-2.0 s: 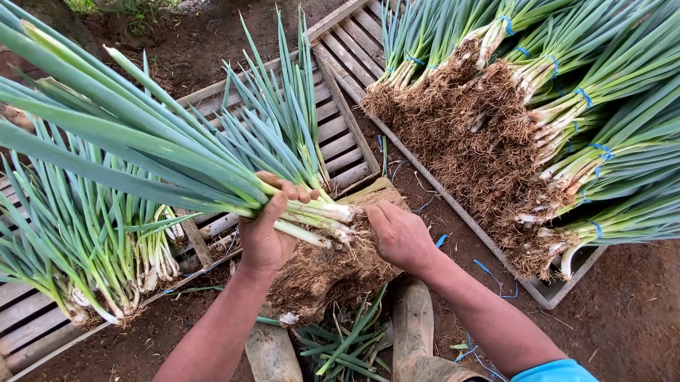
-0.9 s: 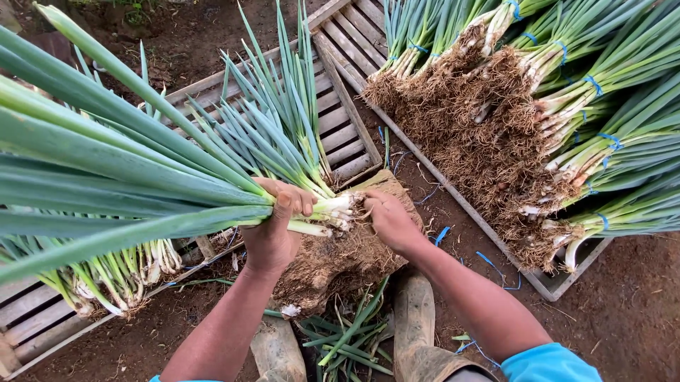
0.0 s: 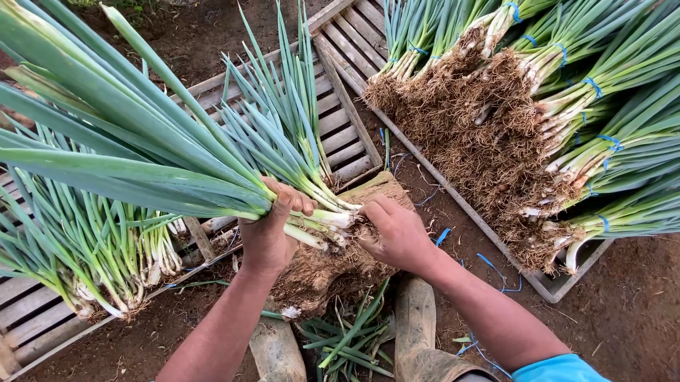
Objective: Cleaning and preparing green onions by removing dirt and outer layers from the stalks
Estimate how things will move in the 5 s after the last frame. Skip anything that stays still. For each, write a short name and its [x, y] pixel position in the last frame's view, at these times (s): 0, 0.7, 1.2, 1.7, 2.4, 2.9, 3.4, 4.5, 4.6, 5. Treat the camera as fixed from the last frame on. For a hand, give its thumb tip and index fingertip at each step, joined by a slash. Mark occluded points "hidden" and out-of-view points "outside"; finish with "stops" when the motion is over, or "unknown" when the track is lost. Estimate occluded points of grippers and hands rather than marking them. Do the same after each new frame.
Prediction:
bunch of green onions: [191, 170] [190, 171] [176, 167] [177, 166] [173, 163] [192, 160] [175, 166] [193, 163] [187, 158] [202, 158]
left hand: [285, 192]/[277, 190] [286, 193]/[279, 190] [258, 187]/[251, 184] [270, 188]/[255, 170] [253, 176]/[238, 167] [270, 181]/[258, 180] [249, 175]/[243, 173] [262, 177]/[255, 166] [261, 178]/[251, 165] [288, 192]/[269, 167]
right hand: [360, 232]/[363, 218] [363, 225]/[361, 220] [380, 232]/[372, 226] [373, 221]/[365, 218] [359, 232]/[360, 221] [341, 253]/[341, 250] [348, 256]/[357, 249] [363, 231]/[358, 229] [368, 232]/[361, 233] [371, 225]/[360, 206]

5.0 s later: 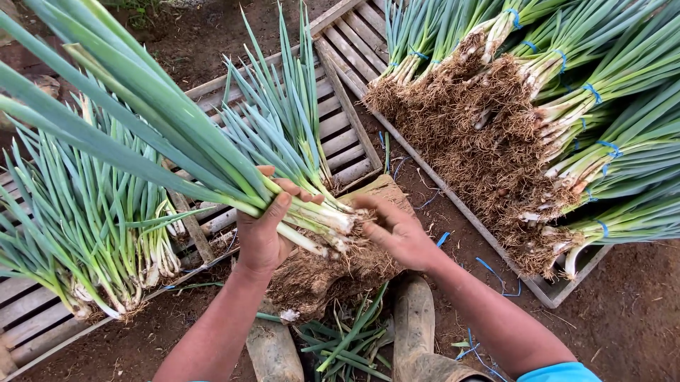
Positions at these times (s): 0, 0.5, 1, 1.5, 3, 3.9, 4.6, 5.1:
bunch of green onions: [202, 159] [227, 148] [305, 138] [291, 165] [184, 155] [218, 164] [203, 166] [218, 170]
single green onion: hidden hidden [338, 169] [357, 164] [423, 209] [320, 194] stops
left hand: [287, 194]/[269, 169] [295, 192]/[288, 169] [350, 206]/[318, 178] [331, 212]/[319, 201] [243, 182]/[225, 176] [296, 186]/[273, 179] [303, 197]/[281, 180] [307, 201]/[273, 179]
right hand: [370, 228]/[359, 209] [363, 228]/[362, 199] [342, 246]/[337, 208] [344, 241]/[346, 217] [426, 219]/[423, 209] [323, 247]/[331, 228] [336, 225]/[339, 215] [331, 228]/[333, 233]

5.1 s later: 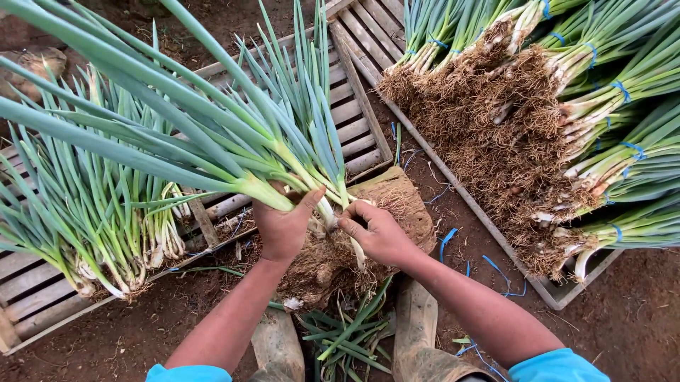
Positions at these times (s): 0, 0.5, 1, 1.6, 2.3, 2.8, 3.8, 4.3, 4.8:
bunch of green onions: [228, 154] [236, 155] [243, 154] [234, 143] [290, 151] [238, 143] [290, 147] [195, 127] [189, 130]
small clump of green onions: hidden hidden hidden hidden [353, 147] [388, 155] [365, 167] stops
left hand: [318, 190]/[284, 166] [326, 193]/[287, 167] [331, 196]/[309, 172] [321, 193]/[309, 175] [343, 206]/[330, 205] [292, 184]/[293, 176] [326, 198]/[333, 171] [269, 169]/[267, 160] [262, 159]/[255, 146]
right hand: [341, 219]/[342, 224] [336, 240]/[335, 213] [345, 224]/[348, 228] [381, 212]/[386, 213] [346, 236]/[341, 206] [386, 227]/[375, 207] [330, 257]/[326, 228] [338, 263]/[336, 277] [327, 244]/[331, 209]

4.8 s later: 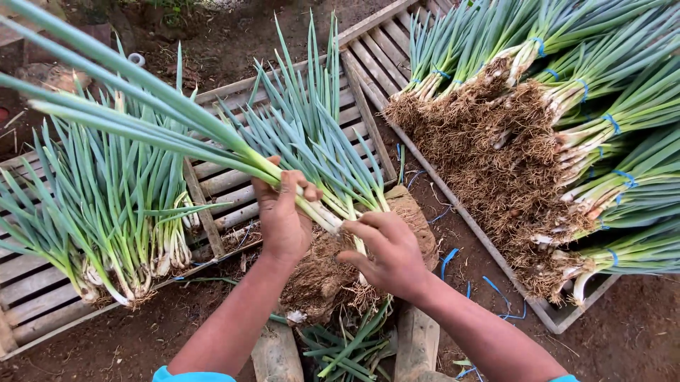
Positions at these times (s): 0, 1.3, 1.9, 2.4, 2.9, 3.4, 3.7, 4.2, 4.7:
bunch of green onions: [218, 143] [281, 41] [213, 68] [192, 107] [213, 91] [301, 99] [181, 58] [169, 56] [85, 83]
left hand: [281, 172]/[276, 160] [325, 108]/[318, 89] [285, 142]/[270, 118] [270, 165]/[257, 137] [273, 138]/[265, 109] [321, 151]/[324, 123] [241, 111]/[264, 95] [222, 103]/[256, 91] [169, 111]/[213, 97]
right hand: [339, 255]/[345, 221] [356, 214]/[346, 207] [325, 250]/[311, 236] [328, 275]/[324, 261] [328, 242]/[326, 227] [385, 151]/[383, 148] [373, 257]/[358, 258] [378, 248]/[357, 202] [330, 229]/[337, 242]

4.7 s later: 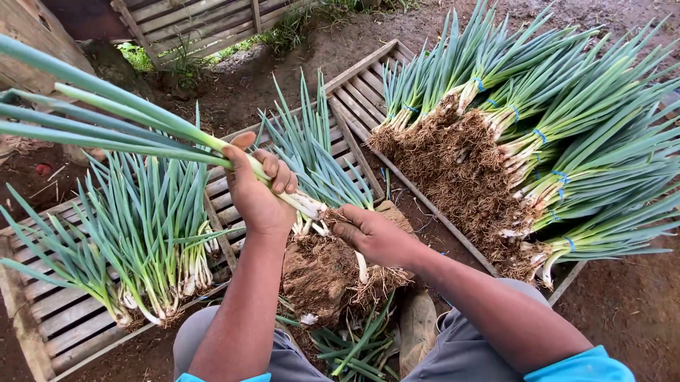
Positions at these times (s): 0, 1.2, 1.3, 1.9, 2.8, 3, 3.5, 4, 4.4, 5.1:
bunch of green onions: [175, 136] [169, 173] [131, 175] [143, 158] [256, 130] [250, 131] [247, 127] [269, 123] [291, 130] [261, 135]
small clump of green onions: [363, 199] [363, 199] [363, 199] [363, 199] [363, 199] [370, 210] [373, 176] [366, 135] [334, 149] hidden
left hand: [223, 149]/[249, 138] [219, 162]/[233, 152] [164, 166]/[182, 151] [186, 154]/[210, 148] [296, 159]/[288, 154] [296, 162]/[282, 152] [289, 157]/[282, 154] [307, 155]/[304, 150] [328, 163]/[324, 150] [340, 165]/[323, 157]
right hand: [331, 223]/[337, 233] [356, 198]/[347, 206] [358, 215]/[360, 221] [344, 280]/[340, 274] [366, 223]/[382, 206] [366, 237]/[385, 217] [383, 195]/[391, 182] [365, 189]/[360, 160] [342, 202]/[338, 165] [339, 210]/[328, 185]

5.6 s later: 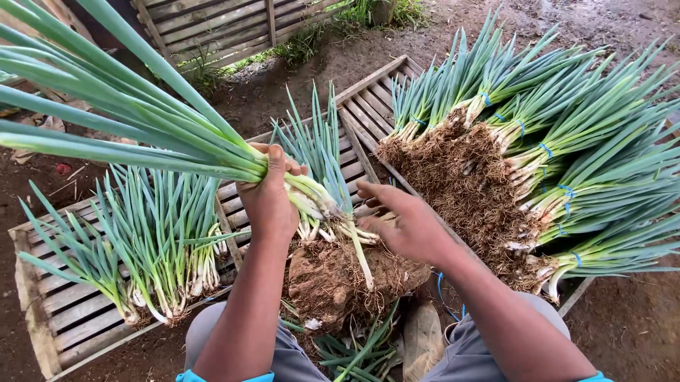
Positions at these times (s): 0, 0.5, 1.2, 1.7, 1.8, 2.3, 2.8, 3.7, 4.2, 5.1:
bunch of green onions: [202, 146] [204, 153] [205, 170] [202, 174] [202, 174] [121, 190] [160, 178] [182, 192] [157, 173] [191, 166]
left hand: [278, 143]/[269, 148] [275, 148]/[265, 150] [272, 156]/[268, 162] [279, 158]/[278, 163] [281, 158]/[280, 163] [168, 151]/[174, 158] [230, 156]/[229, 161] [269, 160]/[275, 168] [222, 149]/[214, 155] [266, 154]/[258, 160]
right hand: [359, 220]/[354, 180] [358, 217]/[353, 213] [374, 198]/[362, 202] [372, 194]/[363, 188] [373, 193]/[364, 188] [384, 205]/[380, 208] [344, 216]/[362, 192] [388, 190]/[383, 190] [360, 242]/[358, 221] [361, 219]/[362, 222]

